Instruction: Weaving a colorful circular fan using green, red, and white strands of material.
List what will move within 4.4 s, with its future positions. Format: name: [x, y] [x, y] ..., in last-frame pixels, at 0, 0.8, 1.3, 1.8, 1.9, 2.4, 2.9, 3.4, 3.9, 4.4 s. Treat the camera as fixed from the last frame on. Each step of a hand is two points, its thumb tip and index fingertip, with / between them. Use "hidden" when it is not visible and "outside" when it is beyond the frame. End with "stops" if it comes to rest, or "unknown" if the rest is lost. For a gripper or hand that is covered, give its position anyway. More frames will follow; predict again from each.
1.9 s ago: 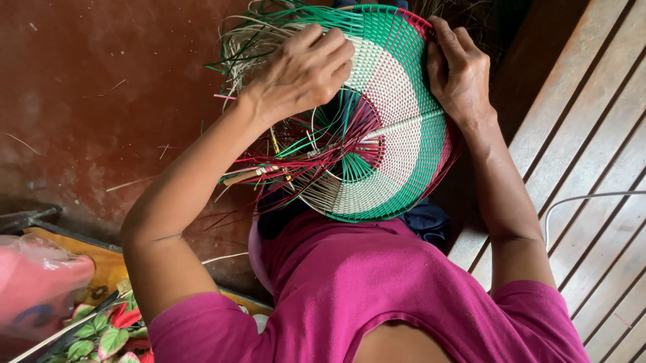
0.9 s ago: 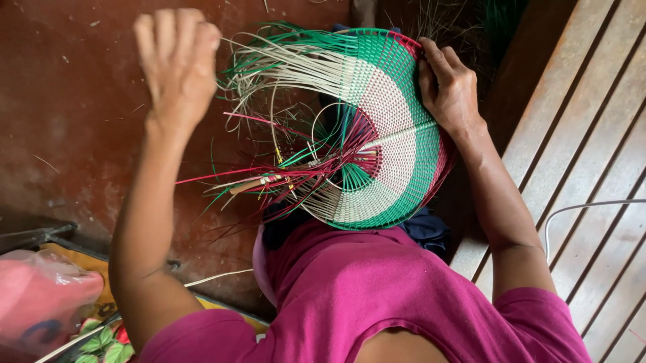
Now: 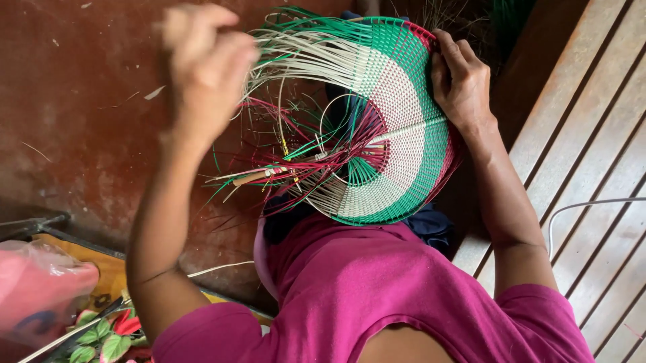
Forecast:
green, white and red woven fan: [361, 125] [364, 125] [363, 125] [365, 122] [361, 123] [364, 121] [359, 119] [374, 121] stops
left hand: [252, 45]/[247, 42] [325, 70]/[331, 59] [124, 14]/[122, 14] [95, 11]/[73, 12] [154, 25]/[131, 30] [334, 81]/[338, 78] [305, 64]/[310, 57] [250, 63]/[248, 63] [337, 74]/[341, 67] outside/[119, 1]
right hand: [439, 56]/[436, 29] [438, 55]/[436, 29] [437, 56]/[436, 30] [439, 56]/[435, 28] [438, 61]/[436, 31] [435, 70]/[439, 36] [443, 73]/[435, 45] [452, 69]/[449, 42] [451, 70]/[448, 42] [456, 71]/[453, 44]

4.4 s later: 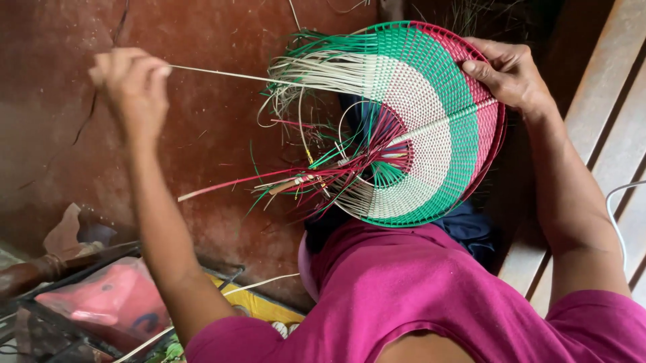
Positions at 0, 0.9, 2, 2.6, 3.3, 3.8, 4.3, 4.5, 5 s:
left hand: [160, 66]/[164, 69] [337, 98]/[342, 93] [352, 84]/[357, 80] [346, 86]/[356, 76] [335, 93]/[329, 88] [348, 85]/[345, 77] [336, 94]/[344, 77] [305, 86]/[310, 77] [198, 88]/[197, 87]
right hand: [464, 67]/[459, 39] [472, 54]/[467, 39] [464, 56]/[460, 40] [464, 57]/[461, 41] [462, 62]/[459, 46] [459, 61]/[455, 46] [455, 64]/[450, 49] stops

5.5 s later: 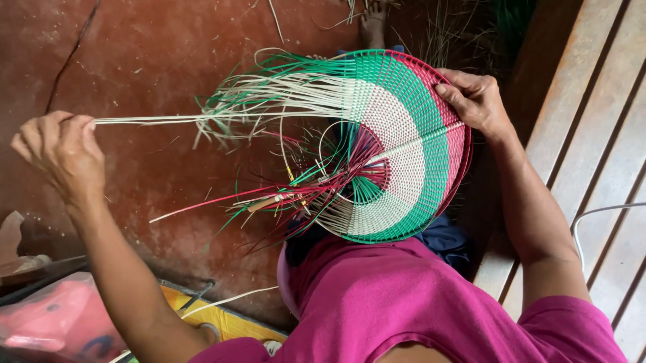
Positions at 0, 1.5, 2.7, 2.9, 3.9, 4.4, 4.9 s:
left hand: [89, 122]/[90, 121] [328, 94]/[325, 94] [214, 93]/[214, 96] [161, 96]/[156, 100] [156, 110]/[143, 93] [321, 76]/[317, 84] [324, 70]/[318, 76]
right hand: [439, 89]/[436, 71] [451, 86]/[449, 69] [447, 87]/[445, 68] [447, 88]/[443, 68] [450, 87]/[449, 65] stops

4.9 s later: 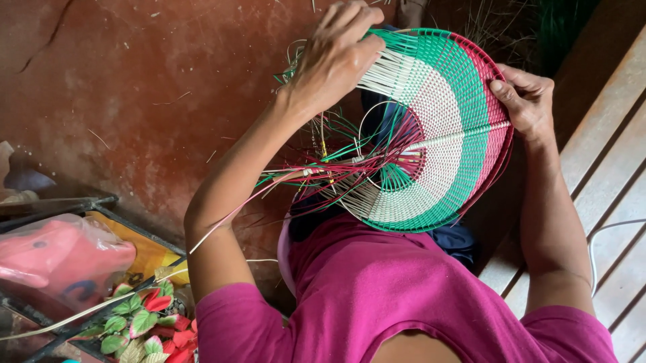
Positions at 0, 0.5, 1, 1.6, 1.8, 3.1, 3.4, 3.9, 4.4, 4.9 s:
left hand: [379, 45]/[371, 51] [384, 46]/[371, 53] [390, 43]/[384, 46] [386, 41]/[385, 41] [385, 38]/[381, 49] [335, 35]/[329, 23] [383, 71]/[377, 69] [375, 59]/[377, 56] [373, 57]/[371, 62] [372, 57]/[369, 63]

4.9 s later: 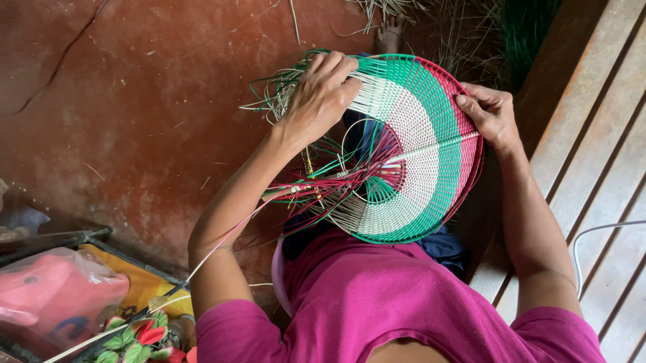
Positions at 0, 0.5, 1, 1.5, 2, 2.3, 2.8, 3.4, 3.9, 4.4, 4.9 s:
left hand: [352, 83]/[350, 89] [352, 84]/[348, 88] [353, 84]/[349, 86] [354, 83]/[349, 86] [354, 83]/[349, 88] [355, 83]/[348, 88] [354, 84]/[346, 90] [347, 81]/[344, 87] [343, 76]/[344, 80] [268, 69]/[263, 72] [166, 78]/[167, 78]

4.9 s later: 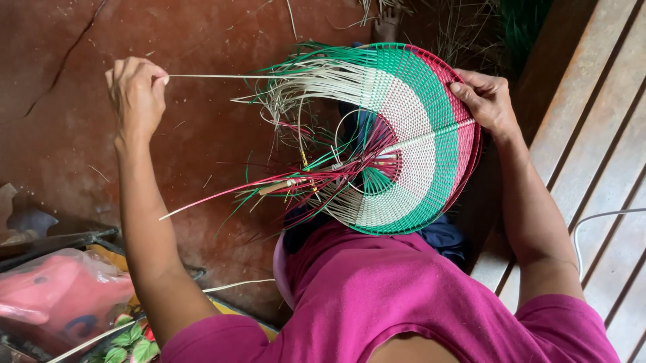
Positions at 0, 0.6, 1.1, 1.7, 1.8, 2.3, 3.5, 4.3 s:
left hand: [163, 78]/[163, 77] [156, 83]/[155, 83] [166, 88]/[161, 76] [245, 60]/[239, 48] [255, 60]/[249, 50] [278, 71]/[273, 58] [339, 64]/[332, 73] [349, 54]/[356, 55]

